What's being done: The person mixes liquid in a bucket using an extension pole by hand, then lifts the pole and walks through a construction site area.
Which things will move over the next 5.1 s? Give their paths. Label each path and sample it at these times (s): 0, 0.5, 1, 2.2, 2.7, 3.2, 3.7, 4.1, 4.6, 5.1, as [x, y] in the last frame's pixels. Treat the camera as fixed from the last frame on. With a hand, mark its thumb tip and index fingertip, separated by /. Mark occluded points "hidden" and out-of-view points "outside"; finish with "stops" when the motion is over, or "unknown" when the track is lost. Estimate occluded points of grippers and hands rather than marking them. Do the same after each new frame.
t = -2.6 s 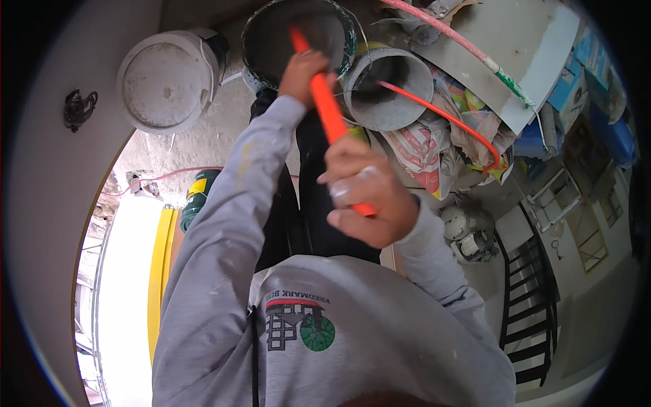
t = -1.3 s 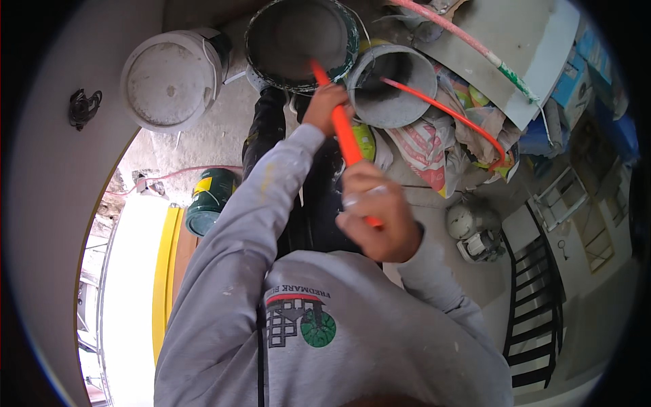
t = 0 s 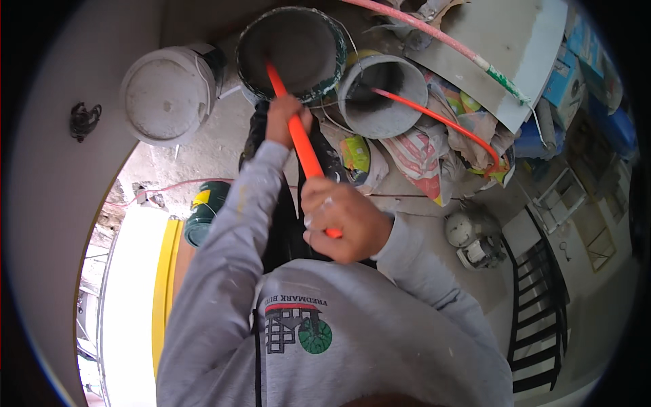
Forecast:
orange plastic pipe: [300, 137] [301, 132] [310, 136] [336, 118] [362, 126] [426, 104] [354, 113] [343, 130] [333, 142] [319, 141]
left hand: [312, 112]/[304, 114] [312, 108]/[303, 111] [321, 113]/[311, 118] [342, 98]/[337, 96] [373, 114]/[367, 107] [431, 106]/[425, 95] [357, 97]/[352, 92] [353, 112]/[346, 110] [343, 122]/[337, 119] [332, 121]/[328, 119]
right hand: [317, 234]/[331, 230] [314, 233]/[330, 227] [330, 231]/[343, 227] [338, 220]/[353, 213] [398, 240]/[412, 230] [564, 307]/[551, 290] [373, 202]/[376, 195] [359, 208]/[368, 206] [346, 227]/[359, 223] [346, 227]/[356, 221]

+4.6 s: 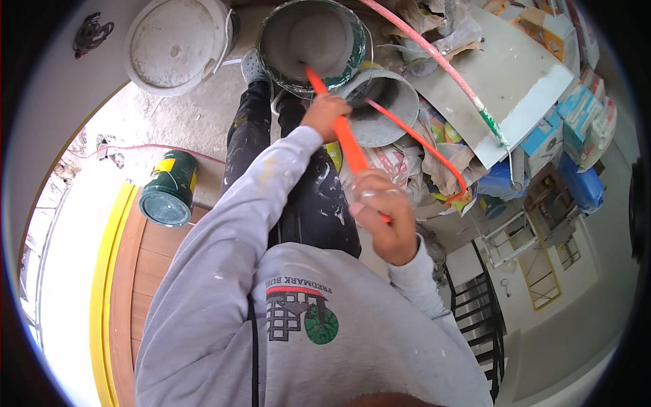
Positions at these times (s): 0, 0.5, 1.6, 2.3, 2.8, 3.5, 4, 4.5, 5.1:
orange plastic pipe: [344, 132] [332, 127] [464, 126] [335, 101] [348, 99] [413, 90] [391, 80] [353, 92] [420, 110]
left hand: [347, 119]/[342, 115] [338, 115]/[334, 112] [450, 128]/[446, 118] [342, 88]/[336, 86] [356, 86]/[349, 81] [409, 93]/[408, 82] [391, 80]/[384, 71] [359, 87]/[347, 87] [403, 92]/[396, 85]
right hand: [355, 210]/[368, 209] [358, 210]/[366, 206] [561, 286]/[543, 271] [361, 196]/[367, 189] [394, 200]/[396, 185] [525, 227]/[484, 210] [460, 150]/[448, 163] [363, 146]/[389, 158] [468, 234]/[470, 221]

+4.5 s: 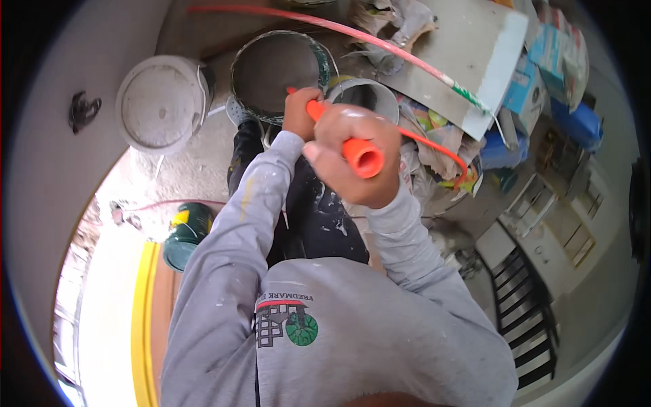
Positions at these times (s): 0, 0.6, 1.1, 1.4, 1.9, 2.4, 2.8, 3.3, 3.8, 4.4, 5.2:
orange plastic pipe: [316, 110] [375, 107] [331, 99] [323, 108] [360, 89] [350, 88] [338, 111] [330, 117] [322, 112] [292, 140] [300, 125]
left hand: [328, 104]/[318, 107] [365, 96]/[358, 92] [334, 92]/[329, 89] [323, 83]/[316, 80] [340, 70]/[330, 64] [353, 86]/[344, 82] [340, 103]/[335, 101] [330, 106]/[323, 106] [323, 105]/[317, 103] [303, 124]/[295, 125] [305, 116]/[299, 116]
right hand: [320, 152]/[345, 155] [438, 200]/[439, 189] [335, 150]/[354, 150] [314, 93]/[343, 107] [342, 63]/[359, 83] [394, 140]/[384, 132] [359, 161]/[368, 156] [335, 192]/[350, 190] [324, 197]/[340, 196] [305, 210]/[316, 212] [317, 212]/[327, 210]

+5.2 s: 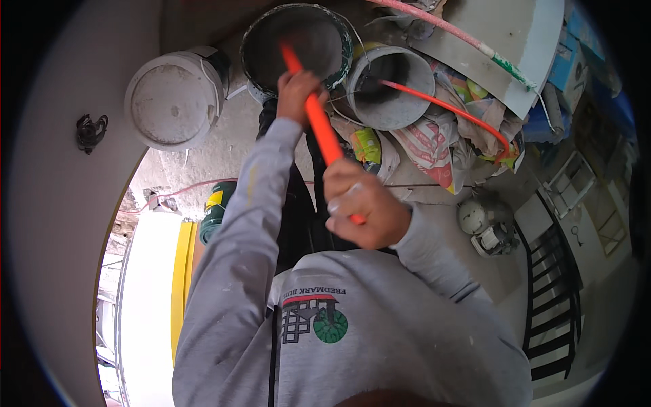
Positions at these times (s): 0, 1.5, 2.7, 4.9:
orange plastic pipe: [316, 114] [327, 133] [304, 127] hidden
left hand: [325, 96]/[319, 97] [338, 106]/[329, 108] [318, 95]/[311, 98] [228, 219]/[227, 214]
right hand: [337, 222]/[347, 219] [328, 223]/[348, 223] [314, 218]/[329, 219] unknown

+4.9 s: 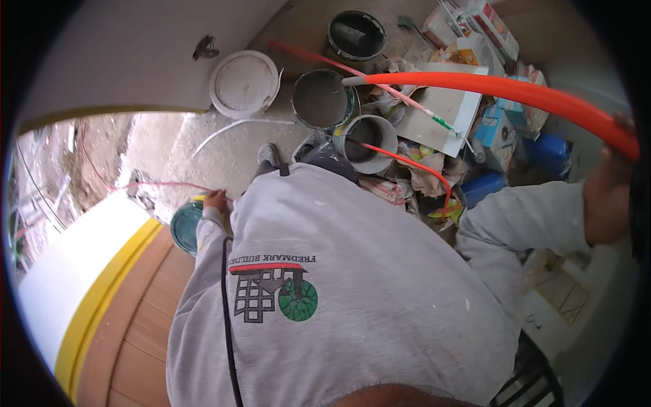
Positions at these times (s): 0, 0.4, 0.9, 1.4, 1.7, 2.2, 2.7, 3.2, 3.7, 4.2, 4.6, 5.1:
orange plastic pipe: [478, 84] [364, 65] [370, 80] [359, 119] [356, 122] [351, 132] [361, 133] [369, 127] [347, 125] [342, 132] [345, 135] [362, 132]
left hand: [227, 190]/[225, 189] [218, 200]/[220, 202] [218, 189]/[218, 189] [222, 204]/[223, 206] [239, 183]/[236, 181] [258, 237]/[256, 240] [261, 201]/[258, 200] [269, 236]/[267, 237] [266, 209]/[262, 210] [275, 225]/[272, 226] [275, 213]/[272, 214] [276, 214]/[273, 214]

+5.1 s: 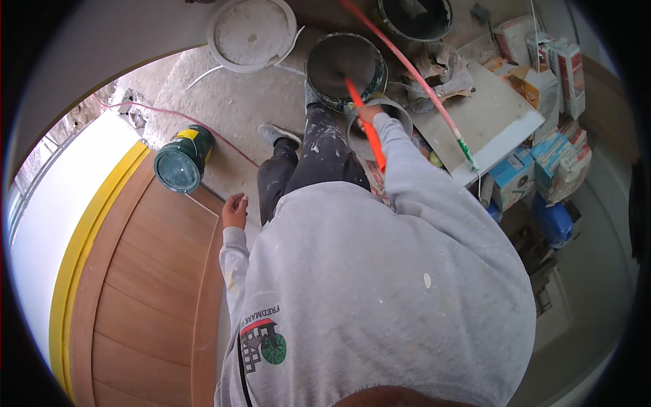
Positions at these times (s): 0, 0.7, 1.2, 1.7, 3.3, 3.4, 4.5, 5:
orange plastic pipe: [365, 119] [347, 121] [367, 119] [368, 103] [379, 111] [374, 107] [359, 117] [370, 102]
left hand: [246, 198]/[244, 194] [247, 198]/[245, 195] [248, 198]/[246, 195] [240, 197]/[238, 195] [217, 194]/[218, 193] [217, 197]/[217, 196] [238, 204]/[236, 201] [242, 207]/[238, 205]
right hand: [358, 109]/[357, 114] [338, 106]/[337, 112] [358, 109]/[361, 115] [359, 89]/[358, 93] [364, 103]/[364, 109] [360, 98]/[360, 104] [351, 104]/[352, 111] [357, 87]/[358, 97]

